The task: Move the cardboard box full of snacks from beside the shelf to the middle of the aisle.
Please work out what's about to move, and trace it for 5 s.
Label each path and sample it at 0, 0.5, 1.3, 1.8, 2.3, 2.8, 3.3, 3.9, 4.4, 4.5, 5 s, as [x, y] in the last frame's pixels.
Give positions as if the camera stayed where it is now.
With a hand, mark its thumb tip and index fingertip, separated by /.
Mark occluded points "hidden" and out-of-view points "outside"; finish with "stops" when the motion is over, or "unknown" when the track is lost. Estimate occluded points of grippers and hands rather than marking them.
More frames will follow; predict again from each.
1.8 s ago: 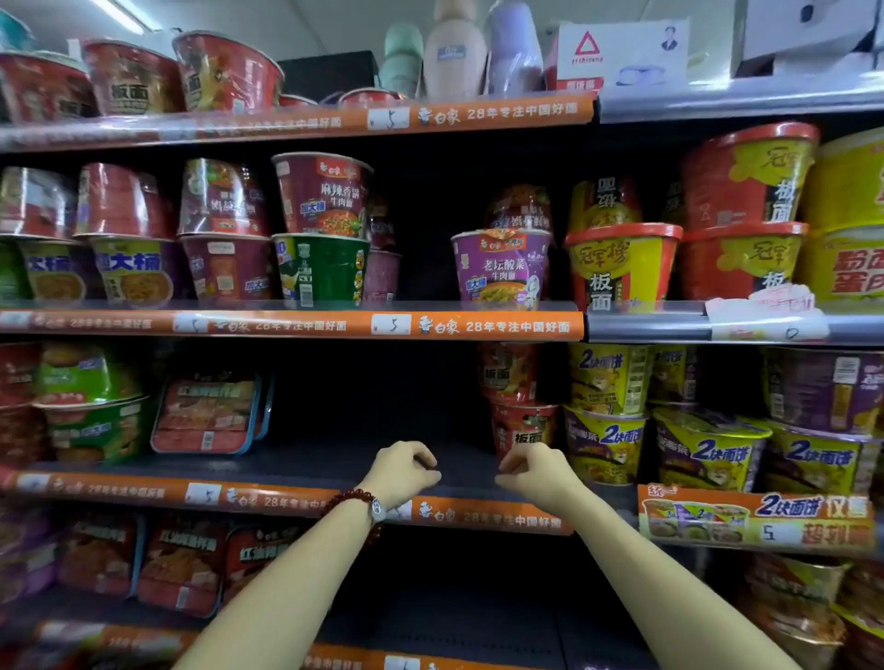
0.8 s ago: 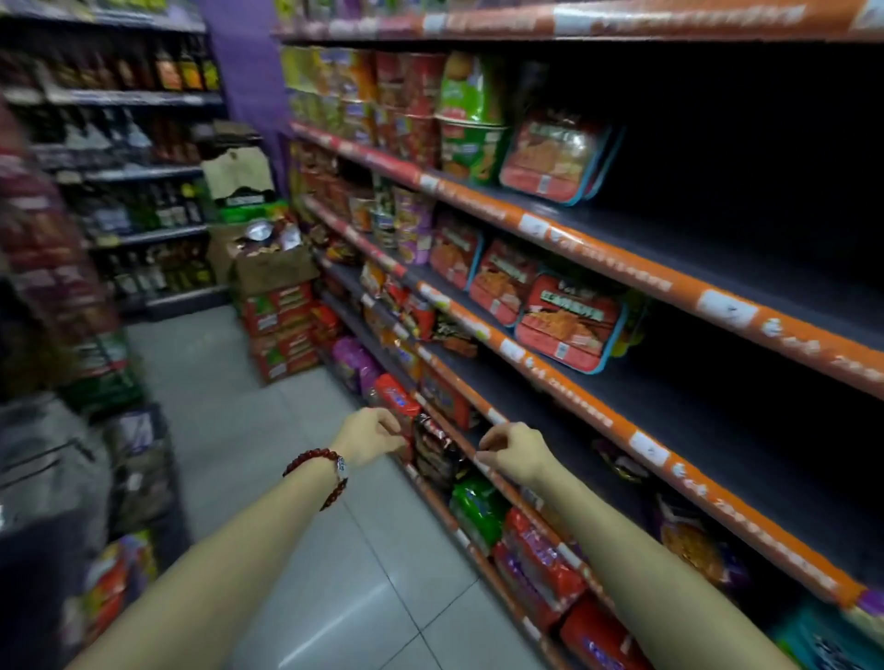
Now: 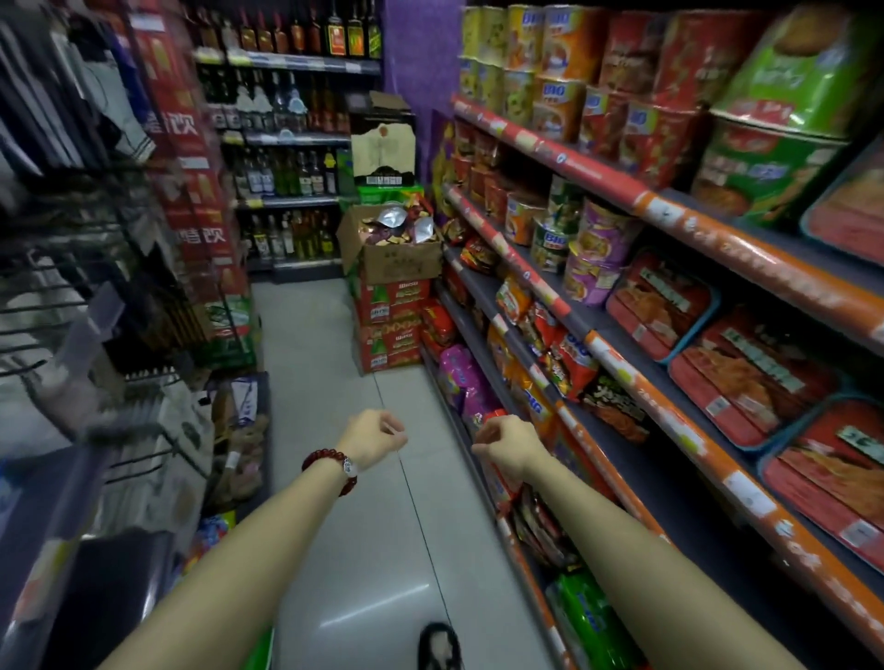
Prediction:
open cardboard box of snacks: [396, 247] [396, 247] [396, 247] [396, 247] [395, 245] [393, 251] [393, 251] [390, 248] [378, 236] stops
left hand: [404, 436]/[400, 431] [364, 308]/[361, 307] [364, 223]/[362, 220] [370, 206]/[366, 207] [372, 228]/[356, 231] [354, 235]/[350, 231] [357, 232]/[353, 229] [347, 229]/[346, 228] [327, 210]/[329, 210] stops
right hand: [472, 446]/[477, 442] [423, 306]/[426, 306] [414, 221]/[416, 225] [431, 200]/[434, 205] [437, 219]/[437, 227] [429, 230]/[431, 236] [430, 229]/[428, 238] [430, 222]/[429, 228] [407, 210]/[408, 223] [404, 216]/[403, 229] [398, 220]/[389, 235]

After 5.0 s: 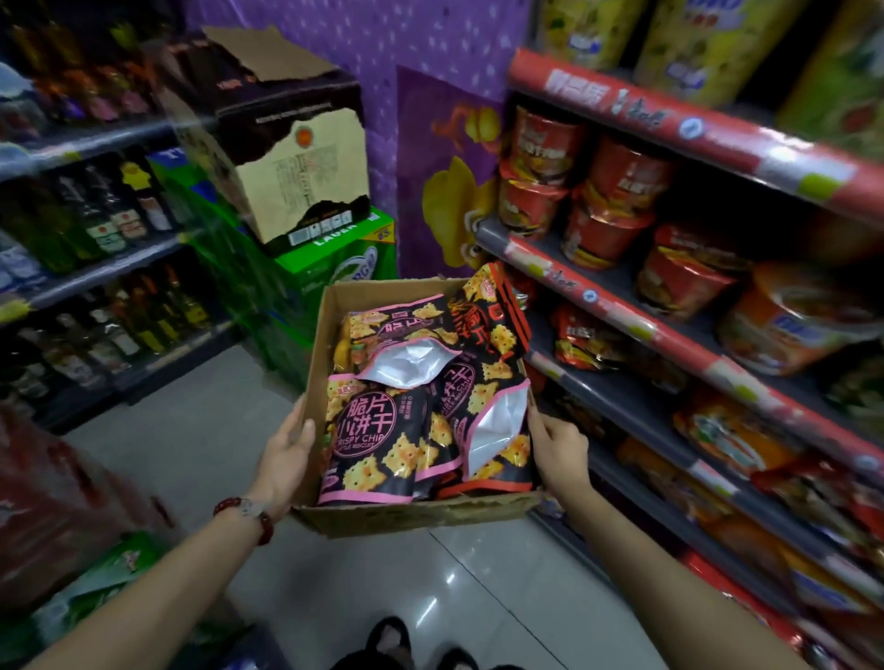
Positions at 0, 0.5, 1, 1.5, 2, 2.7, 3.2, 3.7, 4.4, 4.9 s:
open cardboard box of snacks: [421, 403] [523, 456] [633, 575] outside outside outside hidden hidden hidden outside
left hand: [314, 416]/[310, 393] [418, 434]/[430, 403] [530, 474]/[538, 478] [671, 562]/[681, 565] outside outside outside outside outside outside
right hand: [532, 404]/[530, 449] [647, 535]/[618, 560] outside outside outside outside unknown

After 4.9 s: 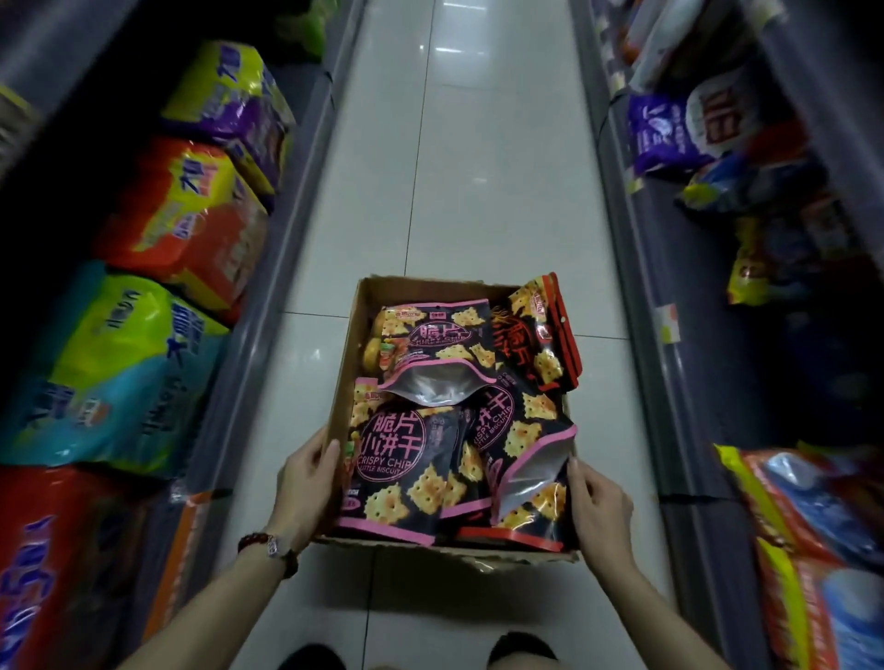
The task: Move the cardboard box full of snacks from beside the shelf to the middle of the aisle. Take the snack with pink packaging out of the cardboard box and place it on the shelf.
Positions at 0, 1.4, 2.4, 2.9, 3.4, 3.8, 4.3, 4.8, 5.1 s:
open cardboard box of snacks: [453, 419] [445, 451] [445, 451] [445, 451] [445, 451] hidden hidden hidden hidden
pink and black biscuit pouch: [438, 348] [447, 346] [376, 292] [198, 100] outside hidden hidden hidden hidden
pink and black biscuit pouch: [517, 432] [514, 451] [580, 310] hidden hidden hidden hidden hidden hidden
left hand: [335, 441]/[348, 427] [424, 366]/[419, 372] [346, 292]/[346, 278] unknown
right hand: [574, 462]/[555, 478] [508, 400]/[514, 396] [620, 308]/[627, 279] unknown

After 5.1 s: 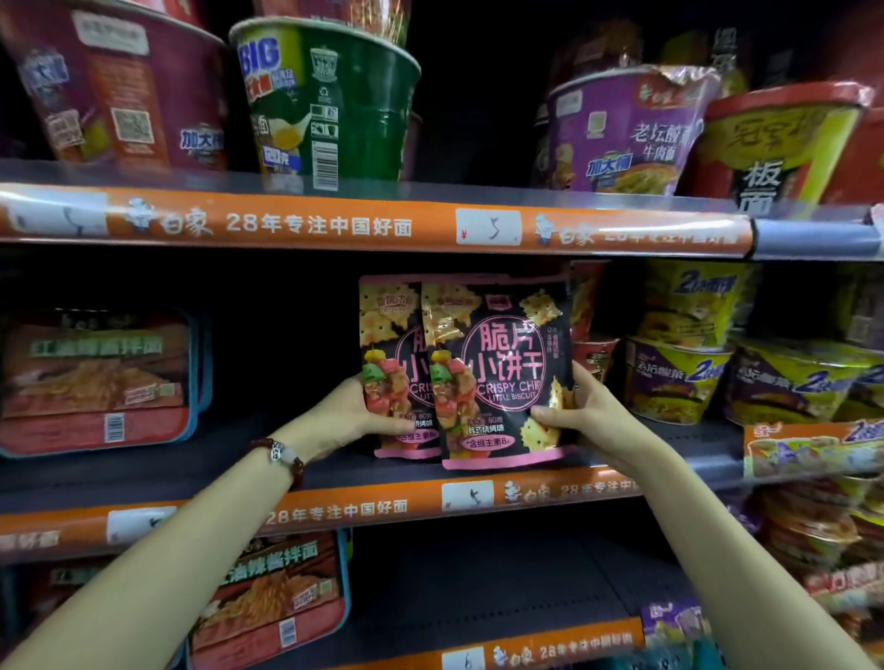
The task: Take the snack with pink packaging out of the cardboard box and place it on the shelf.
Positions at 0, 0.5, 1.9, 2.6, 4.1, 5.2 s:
pink and black biscuit pouch: [392, 366] [417, 353] hidden hidden hidden hidden
pink and black biscuit pouch: [499, 370] [519, 364] [457, 370] [459, 369] hidden hidden
left hand: [420, 426]/[407, 385] [433, 407]/[420, 374] [396, 520]/[400, 450] [394, 503]/[398, 448] outside outside
right hand: [526, 416]/[531, 367] [535, 411]/[551, 368] [481, 436]/[488, 396] [492, 435]/[532, 393] outside outside

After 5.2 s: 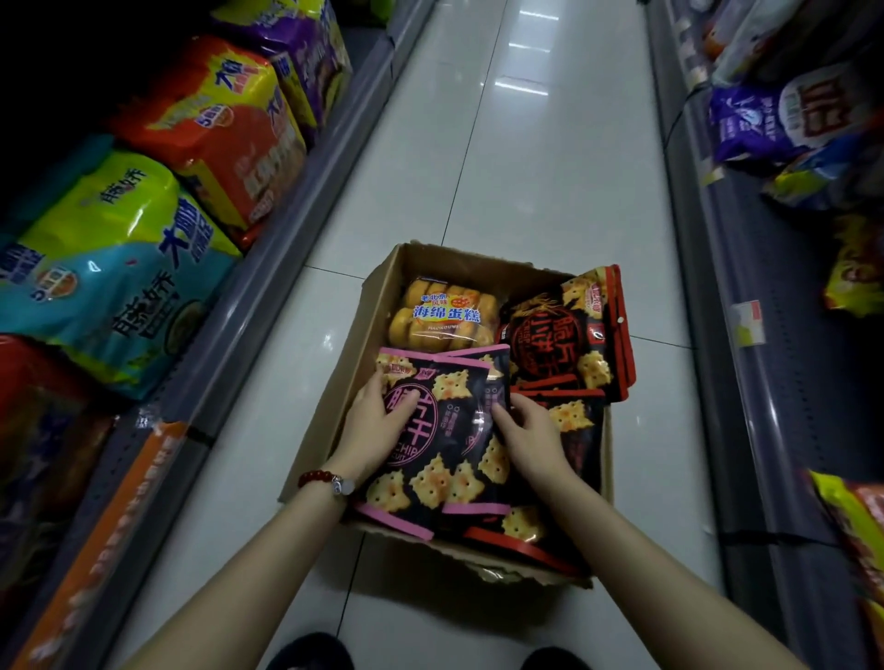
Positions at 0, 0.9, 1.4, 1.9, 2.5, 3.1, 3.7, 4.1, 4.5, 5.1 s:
pink and black biscuit pouch: [421, 442] [440, 442] [439, 352] outside hidden hidden hidden hidden hidden hidden
pink and black biscuit pouch: [483, 435] [530, 386] [562, 342] outside hidden hidden hidden hidden hidden hidden
left hand: [427, 390]/[397, 367] [439, 400]/[411, 385] [420, 320]/[398, 316] outside unknown
right hand: [491, 401]/[484, 400] [542, 379]/[533, 365] [602, 327]/[573, 330] outside unknown

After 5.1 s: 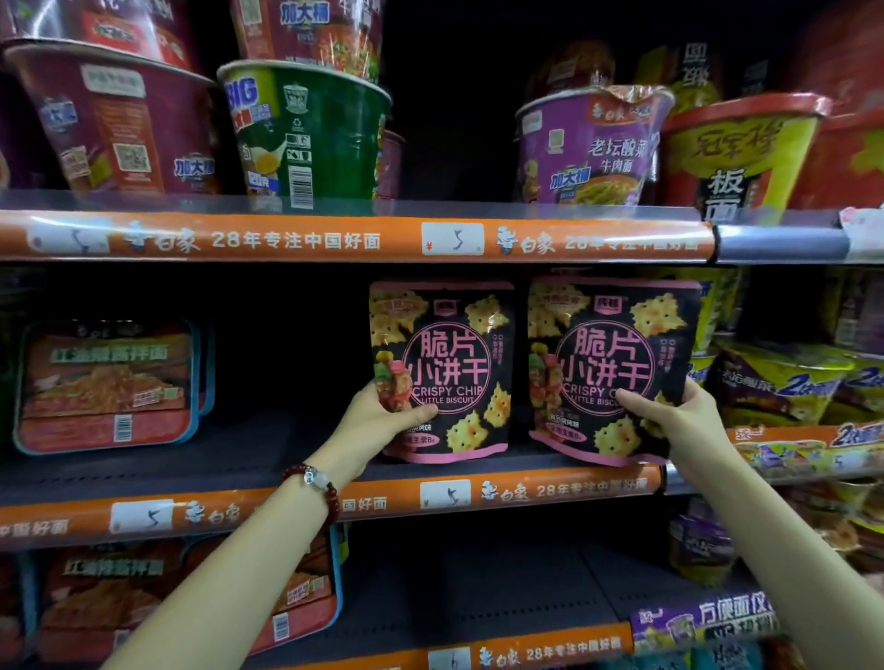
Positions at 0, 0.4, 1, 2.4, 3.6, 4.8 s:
pink and black biscuit pouch: [608, 370] [612, 370] [578, 382] [460, 358] [453, 370] hidden
left hand: [441, 412]/[421, 381] [443, 420]/[414, 373] [398, 428]/[380, 395] [348, 503]/[358, 465] [353, 505]/[358, 463] outside
right hand: [613, 393]/[625, 370] [612, 392]/[630, 370] [588, 412]/[598, 380] [467, 400]/[481, 367] [476, 441]/[481, 394] outside

